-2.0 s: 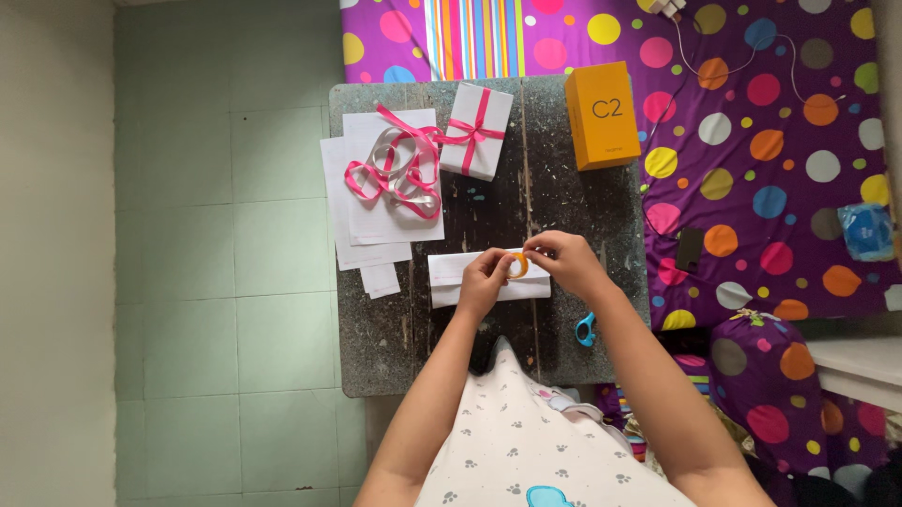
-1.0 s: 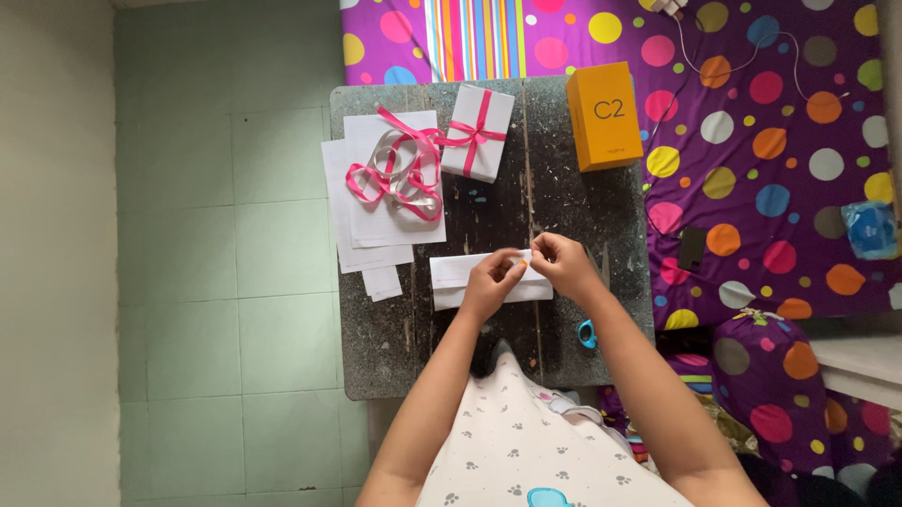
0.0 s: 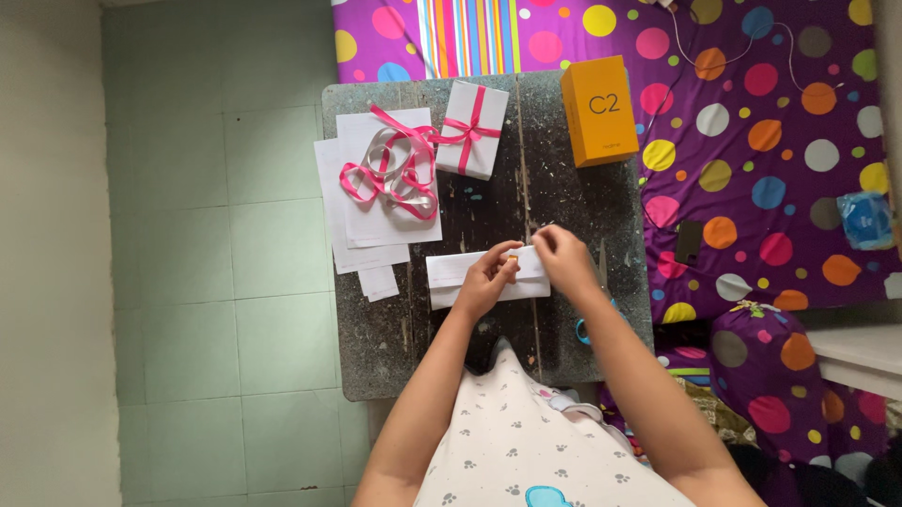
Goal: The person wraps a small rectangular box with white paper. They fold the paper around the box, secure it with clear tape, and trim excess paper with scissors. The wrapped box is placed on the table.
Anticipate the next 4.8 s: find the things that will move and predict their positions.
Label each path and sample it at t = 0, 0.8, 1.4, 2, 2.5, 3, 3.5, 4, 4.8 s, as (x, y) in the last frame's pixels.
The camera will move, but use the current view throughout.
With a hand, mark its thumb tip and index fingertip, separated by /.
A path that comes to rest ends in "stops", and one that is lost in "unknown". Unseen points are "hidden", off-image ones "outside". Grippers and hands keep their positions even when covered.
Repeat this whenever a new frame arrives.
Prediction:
small tape roll with orange core: (510, 261) (512, 259) (513, 259) (514, 261) (513, 263) (501, 270) (492, 265) stops
blue-handled scissors: (600, 300) (613, 296) (587, 269) (574, 261) (577, 255) (585, 244) (570, 263) stops
left hand: (515, 264)/(519, 245) (516, 263)/(517, 244) (519, 264)/(519, 245) (521, 266)/(520, 249) (517, 266)/(513, 241) (494, 267)/(511, 264) (513, 259)/(509, 250) (508, 258)/(507, 252) (506, 254)/(508, 256)
right hand: (536, 238)/(538, 238) (611, 329)/(622, 308) (607, 302)/(599, 275) (598, 291)/(591, 266) (604, 286)/(600, 251) (596, 285)/(615, 241) (588, 300)/(597, 257) (589, 300)/(593, 258) (597, 299)/(605, 255)

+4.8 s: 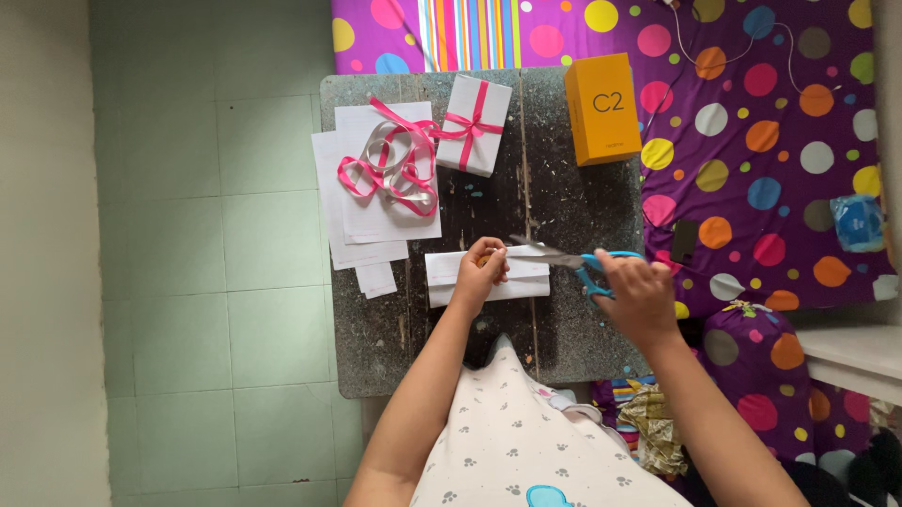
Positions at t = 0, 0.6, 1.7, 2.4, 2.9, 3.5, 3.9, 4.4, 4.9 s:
blue-handled scissors: (574, 261) (598, 250) (603, 243) stops
left hand: (503, 250)/(505, 252) (500, 249)/(502, 249) (494, 248)/(495, 242) (472, 301)/(479, 270) (478, 294)/(477, 267) (478, 303)/(491, 271) (481, 301)/(491, 272) (478, 302)/(488, 273) (476, 308)/(488, 271)
right hand: (594, 296)/(603, 253) (583, 274)/(594, 273) (527, 254)/(516, 259) (508, 267)/(506, 268) (499, 272)/(503, 273) stops

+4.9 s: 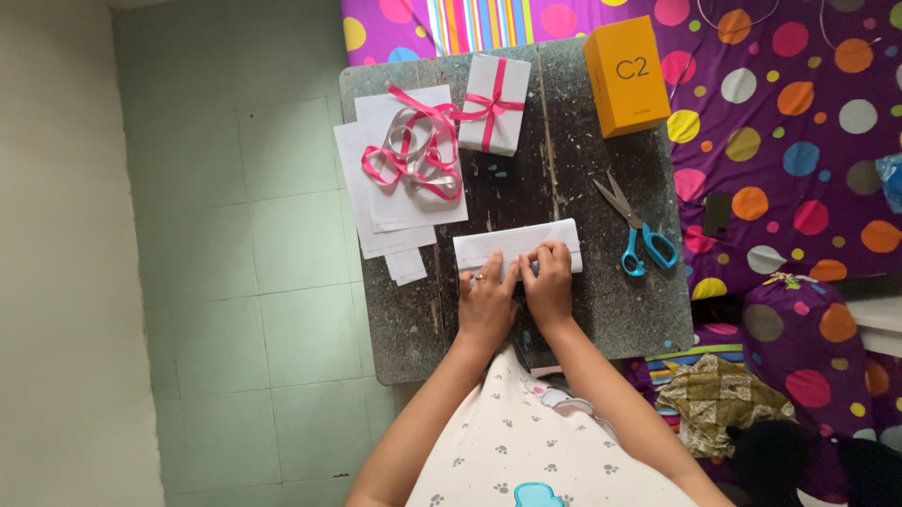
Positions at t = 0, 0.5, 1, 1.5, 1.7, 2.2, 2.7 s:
small tape roll with orange core: hidden hidden (482, 278) (504, 268) (505, 268) (530, 258) (528, 278)
left hand: (505, 299)/(515, 261) (505, 304)/(517, 263) (496, 264)/(494, 265) (462, 245)/(496, 240) (463, 240)/(504, 238) (530, 276)/(521, 247) (531, 300)/(528, 262)
right hand: (522, 258)/(531, 261) (534, 255)/(540, 252) (539, 257)/(533, 245) (518, 281)/(512, 247) (515, 282)/(509, 253) (535, 256)/(539, 246) (535, 278)/(538, 272)

